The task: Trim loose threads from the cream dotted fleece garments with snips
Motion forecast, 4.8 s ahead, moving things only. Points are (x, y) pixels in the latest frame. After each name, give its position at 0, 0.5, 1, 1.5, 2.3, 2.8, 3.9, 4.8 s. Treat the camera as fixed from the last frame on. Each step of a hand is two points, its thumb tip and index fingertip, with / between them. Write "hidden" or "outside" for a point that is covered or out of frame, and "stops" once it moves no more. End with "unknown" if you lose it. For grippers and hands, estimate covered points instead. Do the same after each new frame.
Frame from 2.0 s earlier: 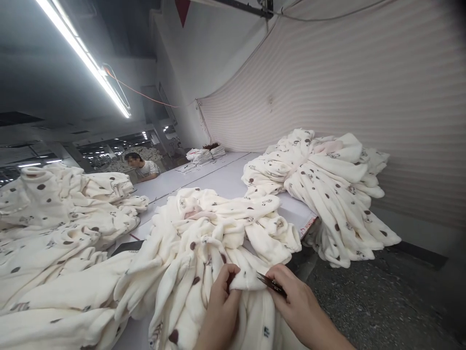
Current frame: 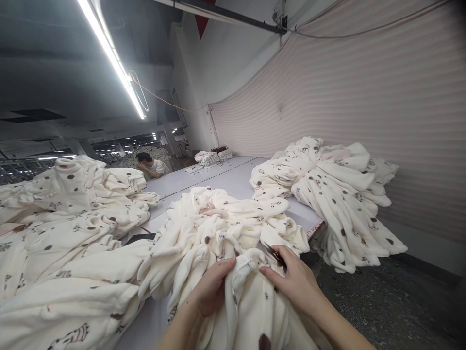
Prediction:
black thread snips: (275, 256) (286, 256) (300, 263) (280, 269) (272, 278) (264, 269) (259, 265) (261, 266)
left hand: (240, 258)/(250, 261) (215, 229)/(230, 231) (241, 249)/(242, 244) (265, 268)/(267, 271) (234, 268)/(239, 256) (234, 260)/(243, 254) (231, 261)/(239, 256) (233, 261)/(240, 260)
right hand: (264, 266)/(266, 257) (281, 259)/(278, 260) (292, 265)/(287, 263) (267, 266)/(266, 267) (268, 277)/(265, 278) (257, 272)/(254, 261) (253, 266)/(248, 259) (255, 263)/(249, 260)

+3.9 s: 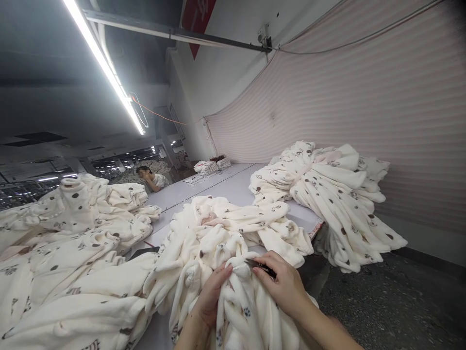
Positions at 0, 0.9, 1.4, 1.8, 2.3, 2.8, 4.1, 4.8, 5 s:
black thread snips: (263, 267) (265, 268) (281, 262) (290, 302) (283, 273) (250, 234) (290, 284) (276, 303) (279, 303)
bunch of cream dotted fleece garments: (230, 264) (231, 272) (232, 274) (233, 282) (234, 275) (230, 240) (236, 258) stops
left hand: (235, 265)/(244, 260) (238, 265)/(244, 264) (224, 239)/(227, 244) (213, 253)/(222, 246) (224, 272)/(226, 268) (228, 241)/(228, 251) (265, 331)/(258, 317) (260, 319)/(254, 311) (261, 321)/(253, 311)
right hand: (257, 268)/(252, 262) (258, 266)/(253, 264) (269, 265)/(268, 266) (284, 309)/(293, 311) (274, 272)/(273, 278) (240, 238)/(244, 239) (280, 291)/(282, 291) (271, 304)/(264, 302) (272, 309)/(264, 301)

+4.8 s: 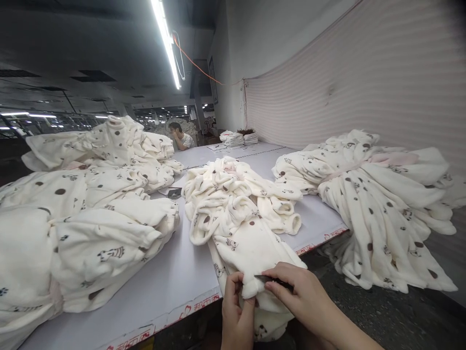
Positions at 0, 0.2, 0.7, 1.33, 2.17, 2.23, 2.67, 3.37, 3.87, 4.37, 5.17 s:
black thread snips: (272, 281) (275, 282) (276, 278) (277, 272) (274, 258) (276, 258) (275, 250) (251, 219) (248, 220) (242, 238) (244, 226)
bunch of cream dotted fleece garments: (242, 226) (242, 226) (242, 226) (244, 225) (243, 223) (244, 223) (243, 223) (237, 213) (232, 215) stops
left hand: (253, 287)/(248, 278) (253, 289)/(247, 278) (248, 292)/(249, 281) (255, 285)/(255, 275) (244, 263)/(256, 254) (245, 263)/(258, 256) (254, 257)/(260, 251) (234, 224)/(235, 222) (233, 218)/(235, 212) (226, 250)/(223, 250) (230, 239)/(237, 233)
right hand: (267, 281)/(260, 275) (268, 285)/(260, 275) (269, 293)/(263, 270) (279, 272)/(269, 264) (269, 260)/(263, 256) (270, 261)/(264, 257) (267, 249)/(264, 247) (244, 218)/(244, 222) (243, 226)/(241, 222) (241, 240)/(239, 243) (251, 225)/(249, 227)

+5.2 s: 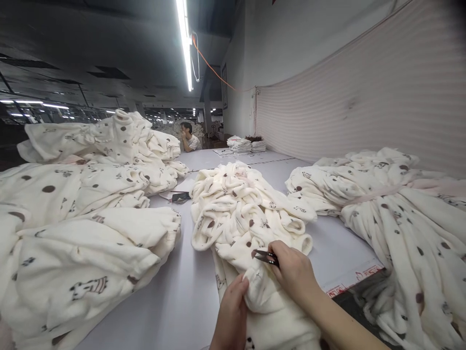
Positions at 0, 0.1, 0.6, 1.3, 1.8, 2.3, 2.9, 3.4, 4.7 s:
black thread snips: (266, 258) (269, 263) (276, 274) (272, 324) (282, 292) (277, 296) (282, 267) (285, 288) (302, 275)
bunch of cream dotted fleece garments: (251, 241) (251, 240) (253, 242) (257, 249) (254, 251) (253, 250) (254, 248) (255, 247) (259, 252)
left hand: (250, 279)/(259, 270) (246, 274)/(255, 265) (249, 274)/(258, 265) (250, 260)/(255, 247) (258, 313)/(255, 311) (255, 317)/(246, 307) (258, 292)/(269, 280) (254, 284)/(265, 269) (264, 245)/(272, 238)
right hand: (275, 258)/(271, 260) (272, 263)/(270, 265) (271, 271)/(264, 266) (273, 332)/(264, 318) (279, 293)/(278, 299) (279, 303)/(271, 294) (286, 267)/(283, 268) (280, 291)/(272, 279) (292, 284)/(288, 272)

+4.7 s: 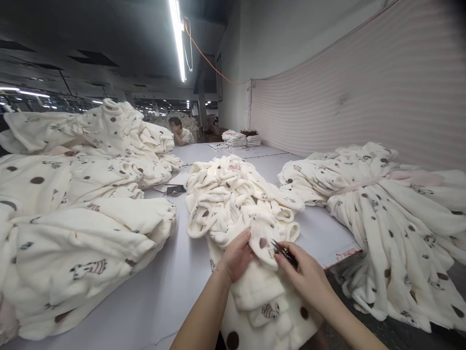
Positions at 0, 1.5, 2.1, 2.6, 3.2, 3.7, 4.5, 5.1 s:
black thread snips: (285, 254) (268, 259) (266, 241) (271, 248) (275, 249) (282, 257) (266, 284) (263, 253)
left hand: (252, 229)/(261, 223) (242, 268)/(236, 258) (245, 262)/(254, 255) (242, 255)/(255, 248) (243, 256)/(255, 247) (255, 238)/(265, 234) (252, 287)/(245, 277) (239, 268)/(246, 259)
right hand: (276, 261)/(273, 252) (261, 263)/(257, 254) (272, 247)/(264, 245) (266, 250)/(260, 248) (267, 254)/(262, 250) (273, 263)/(269, 259) (264, 284)/(258, 281) (264, 256)/(262, 255)

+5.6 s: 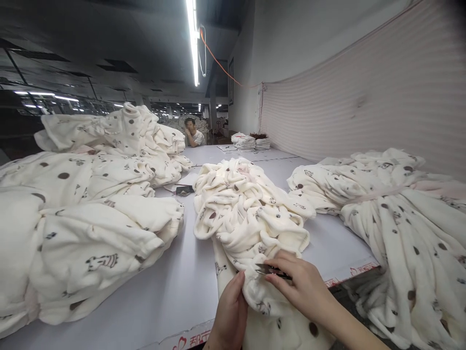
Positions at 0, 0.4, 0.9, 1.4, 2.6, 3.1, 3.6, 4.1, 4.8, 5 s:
black thread snips: (273, 271) (270, 272) (283, 274) (293, 267) (266, 272) (270, 279) (276, 267) (271, 266) (271, 344) (299, 303)
left hand: (244, 269)/(253, 258) (248, 265)/(260, 258) (257, 271)/(264, 264) (265, 247)/(271, 240) (251, 280)/(253, 273) (253, 283)/(247, 272) (247, 268)/(254, 265) (250, 262)/(260, 257) unknown
right hand: (269, 268)/(263, 264) (271, 275)/(265, 269) (277, 273)/(271, 264) (284, 277)/(279, 272) (266, 277)/(261, 272) (275, 277)/(265, 271) (270, 271)/(267, 263) (271, 267)/(265, 263) outside/(270, 349) (286, 303)/(288, 308)

